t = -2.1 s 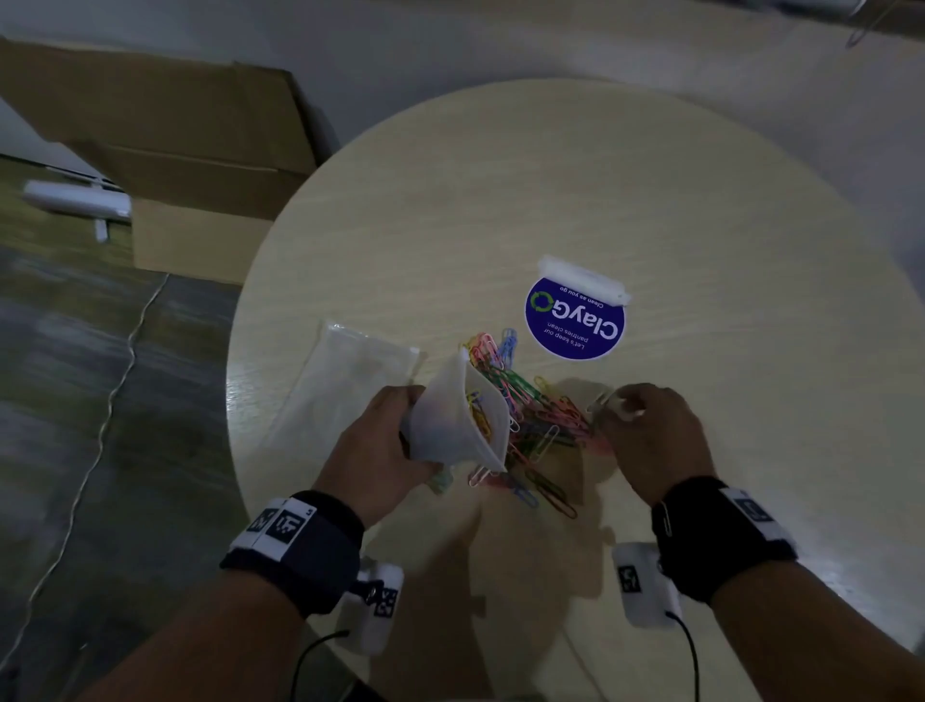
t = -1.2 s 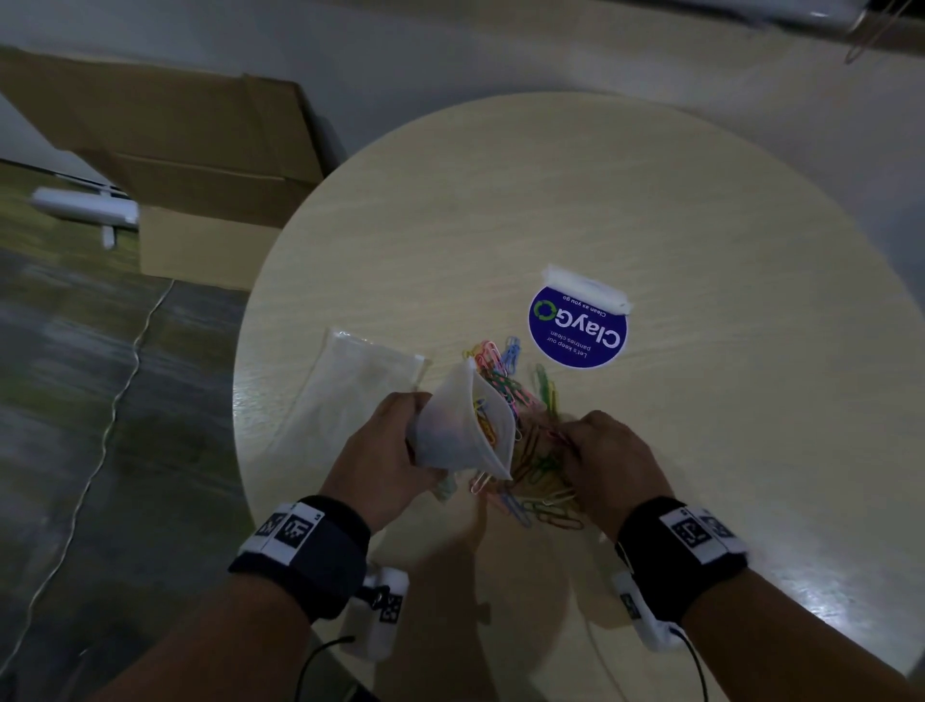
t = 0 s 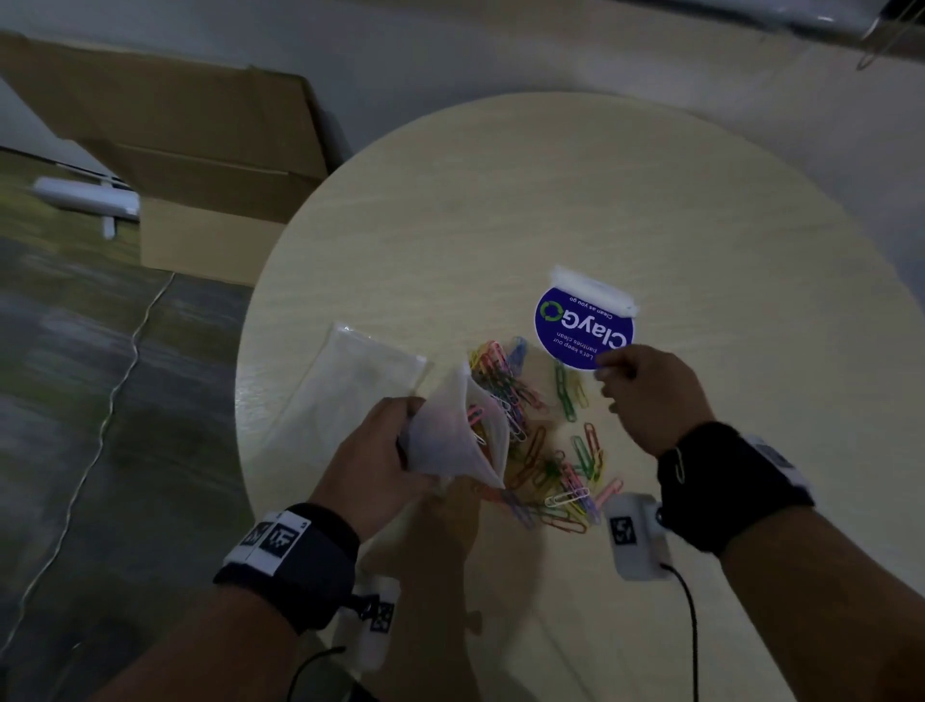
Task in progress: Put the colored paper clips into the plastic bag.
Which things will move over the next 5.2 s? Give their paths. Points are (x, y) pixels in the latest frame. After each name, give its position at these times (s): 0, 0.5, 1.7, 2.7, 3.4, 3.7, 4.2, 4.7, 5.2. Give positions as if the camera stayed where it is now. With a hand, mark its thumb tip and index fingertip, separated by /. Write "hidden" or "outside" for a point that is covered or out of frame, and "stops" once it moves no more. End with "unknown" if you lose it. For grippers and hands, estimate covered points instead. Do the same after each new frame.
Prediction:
translucent plastic zip bag: (457, 431) (455, 433) (468, 427) (451, 434) (444, 437) (441, 443) (444, 443) (455, 440) (463, 435)
bunch of colored paper clips: (543, 437) (510, 413) (528, 470) (528, 470) (528, 470) (535, 441) (511, 410) (513, 414) (535, 433)
left hand: (448, 477)/(431, 410) (445, 475)/(428, 411) (457, 469)/(440, 407) (421, 415)/(408, 450) (436, 494)/(416, 411) (437, 496)/(418, 418) (439, 496)/(415, 413) (440, 493)/(422, 418) (436, 482)/(428, 413)
right hand: (602, 371)/(591, 363) (518, 416)/(520, 398) (528, 388)/(508, 378) (488, 412)/(504, 431) (571, 506)/(596, 489) (562, 479)/(558, 469) (509, 426)/(546, 402) (544, 445)/(535, 422) (559, 402)/(550, 383)

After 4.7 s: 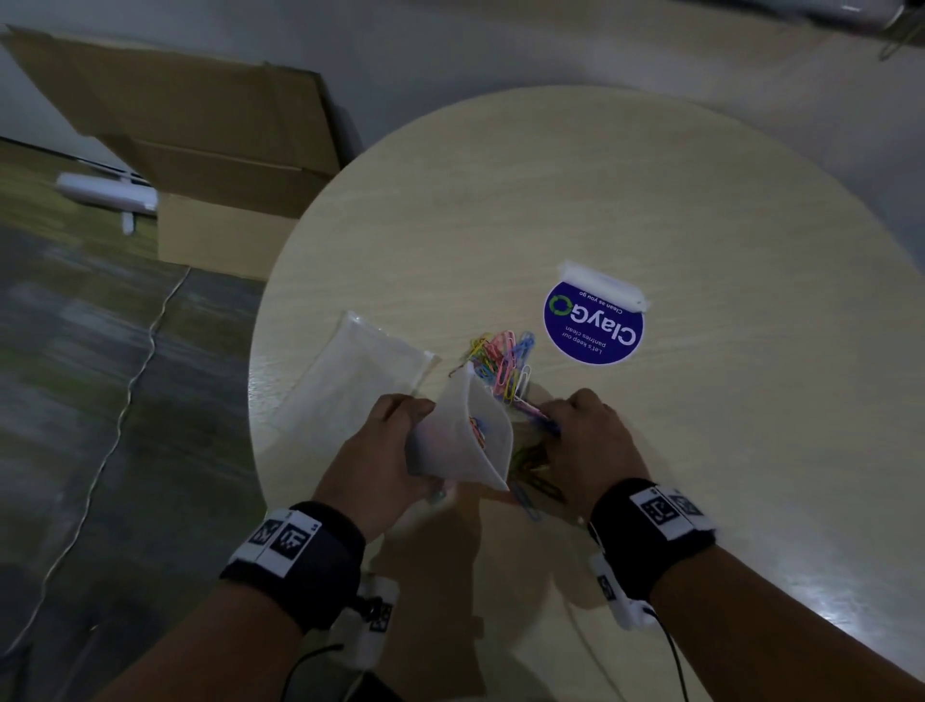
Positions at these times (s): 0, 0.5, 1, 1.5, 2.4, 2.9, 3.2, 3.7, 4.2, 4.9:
bunch of colored paper clips: (520, 405) (542, 422) (526, 471) (526, 471) (516, 404) (521, 415) (500, 416) (528, 408) (504, 412) (513, 428)
left hand: (448, 482)/(430, 408) (443, 472)/(437, 403) (464, 475)/(444, 410) (434, 489)/(422, 424) (442, 489)/(428, 422) (435, 481)/(432, 413) (444, 482)/(434, 413) (444, 491)/(426, 428) stops
right hand: (551, 438)/(542, 415) (567, 393)/(558, 374) (515, 395)/(492, 372) (559, 507)/(591, 500) (551, 448)/(541, 434) (520, 375)/(523, 371) (495, 404)/(492, 402) (581, 396)/(582, 378) (510, 408)/(497, 368) (526, 413)/(521, 405)

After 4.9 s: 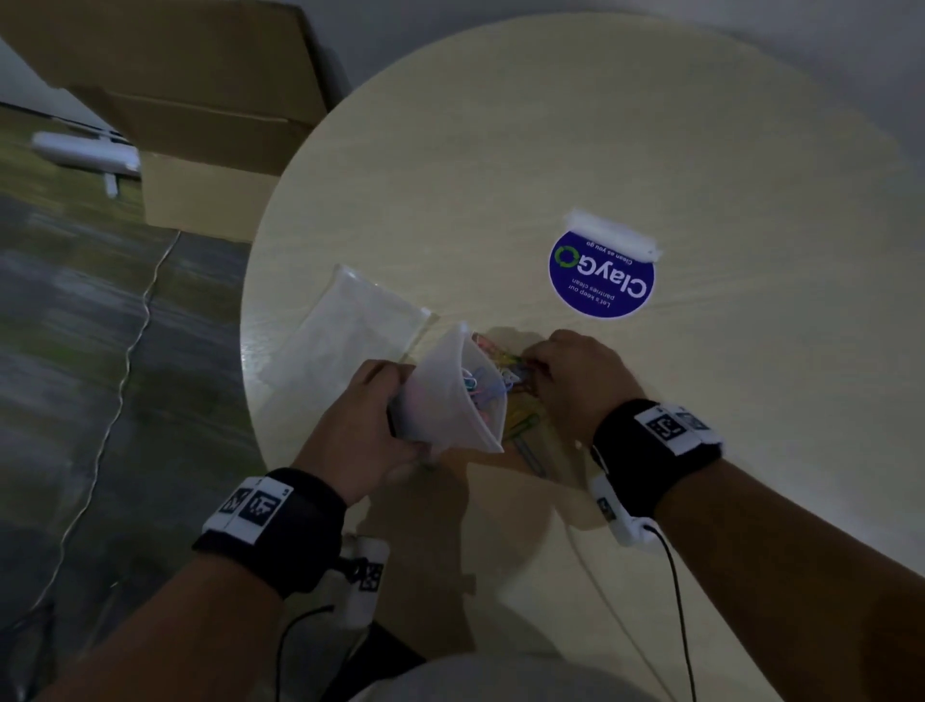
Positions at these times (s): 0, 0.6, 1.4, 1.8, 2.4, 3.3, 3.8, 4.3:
translucent plastic zip bag: (454, 397) (459, 394) (452, 389) (438, 398) (443, 398) (451, 394) (425, 405) (431, 405)
bunch of colored paper clips: (517, 384) (519, 394) (538, 401) (516, 388) (516, 390) (495, 379) (513, 402) (502, 381)
left hand: (437, 448)/(423, 387) (440, 449)/(429, 379) (440, 447)/(423, 384) (429, 457)/(411, 390) (431, 456)/(410, 397) (439, 443)/(426, 381) (420, 463)/(397, 400) (422, 464)/(399, 399)
right hand: (530, 368)/(525, 361) (531, 382)/(545, 392) (578, 453)/(605, 422) (535, 379)/(590, 338) (515, 434)/(548, 383) (481, 380)/(473, 358) (541, 486)/(578, 434) (513, 423)/(553, 394)

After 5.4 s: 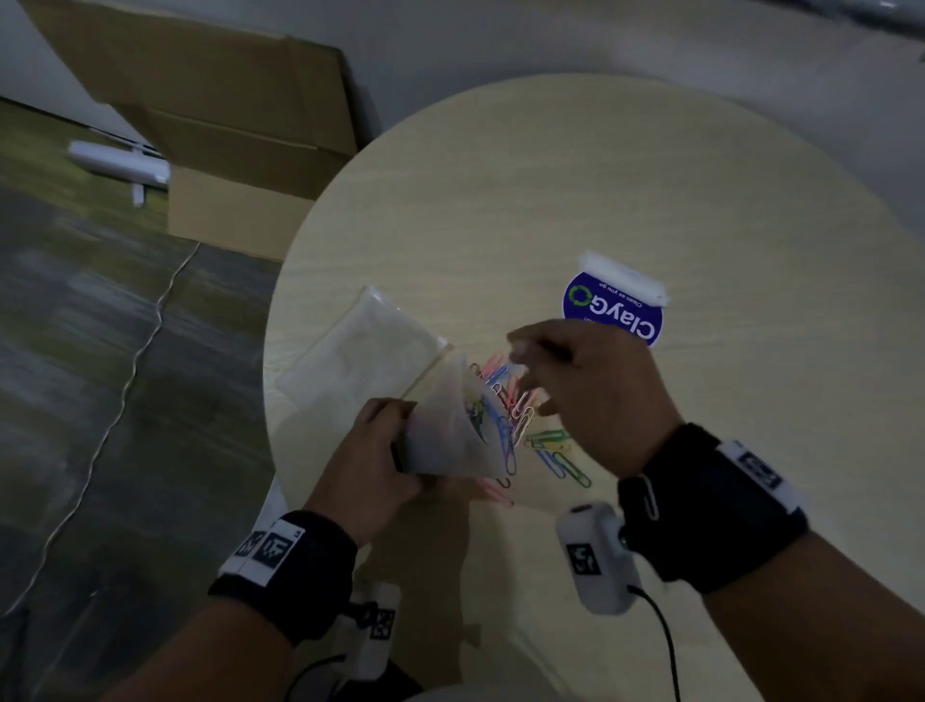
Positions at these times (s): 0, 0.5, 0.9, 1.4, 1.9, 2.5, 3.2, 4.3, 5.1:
translucent plastic zip bag: (454, 426) (447, 436) (458, 430) (465, 424) (463, 423) (440, 427) (448, 426) (458, 424) (434, 434)
bunch of colored paper clips: (520, 420) (506, 420) (528, 413) (524, 434) (497, 409) (539, 434) (529, 432) (497, 406) (496, 449)
right hand: (520, 348)/(506, 346) (514, 424)/(506, 406) (542, 410)/(546, 402) (500, 402)/(511, 401) (508, 419)/(491, 414) (589, 530)/(598, 489) (541, 464)/(547, 415) (486, 406)/(499, 419) (487, 423)/(493, 415)

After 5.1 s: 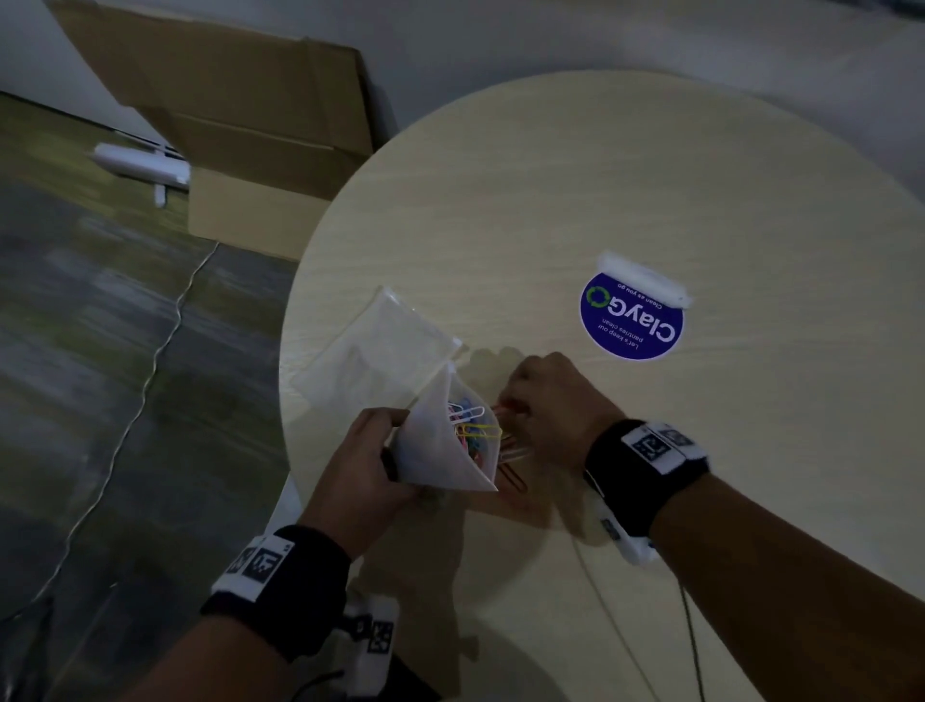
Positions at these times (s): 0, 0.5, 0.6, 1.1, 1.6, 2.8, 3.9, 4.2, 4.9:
translucent plastic zip bag: (448, 436) (464, 437) (469, 436) (475, 431) (469, 434) (477, 436) (453, 437) (453, 438) (468, 431)
bunch of colored paper clips: (510, 452) (532, 433) (547, 427) (510, 413) (578, 455) (574, 455) (556, 434) (565, 435) (560, 399)
left hand: (440, 491)/(422, 427) (453, 492)/(434, 426) (452, 490)/(437, 428) (446, 477)/(449, 425) (452, 487)/(441, 427) (454, 489)/(447, 427) (445, 492)/(427, 429) (439, 492)/(421, 428) (450, 487)/(438, 428)
right hand: (502, 425)/(507, 417) (540, 451)/(547, 452) (558, 438)/(560, 441) (516, 416)/(508, 405) (622, 501)/(624, 495) (598, 452)/(591, 442) (545, 503)/(528, 470) (574, 452)/(613, 412) (572, 418)/(569, 404)

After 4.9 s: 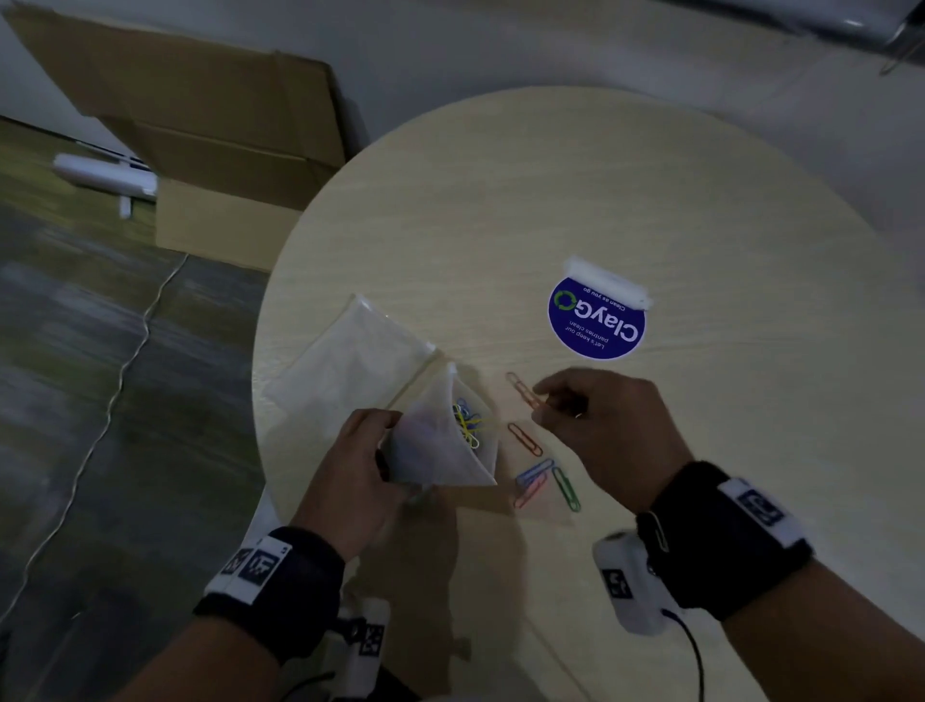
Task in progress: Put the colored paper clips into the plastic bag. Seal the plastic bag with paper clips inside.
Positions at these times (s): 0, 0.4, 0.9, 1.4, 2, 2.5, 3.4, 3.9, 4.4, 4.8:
translucent plastic zip bag: (442, 433) (443, 431) (444, 433) (441, 433) (441, 435) (449, 435) (491, 423) (554, 432) stops
bunch of colored paper clips: (529, 398) (476, 414) (469, 420) (465, 419) (466, 420) (474, 422) (496, 438) (553, 436) (547, 439) (548, 447)
left hand: (426, 488)/(413, 431) (413, 480)/(418, 432) (429, 484)/(417, 426) (426, 487)/(413, 427) (425, 487)/(412, 427) (430, 485)/(420, 428) (490, 456)/(455, 406) (500, 403)/(501, 404) (522, 387)/(536, 382) (533, 395)/(551, 400)
right hand: (540, 415)/(537, 402) (488, 389)/(473, 399) (581, 497)/(583, 496) (528, 455)/(530, 442) (533, 494)/(535, 491) (550, 475)/(557, 471) (544, 435)/(541, 439) (619, 441)/(619, 446) (621, 429)/(611, 383) (570, 407)/(559, 403)

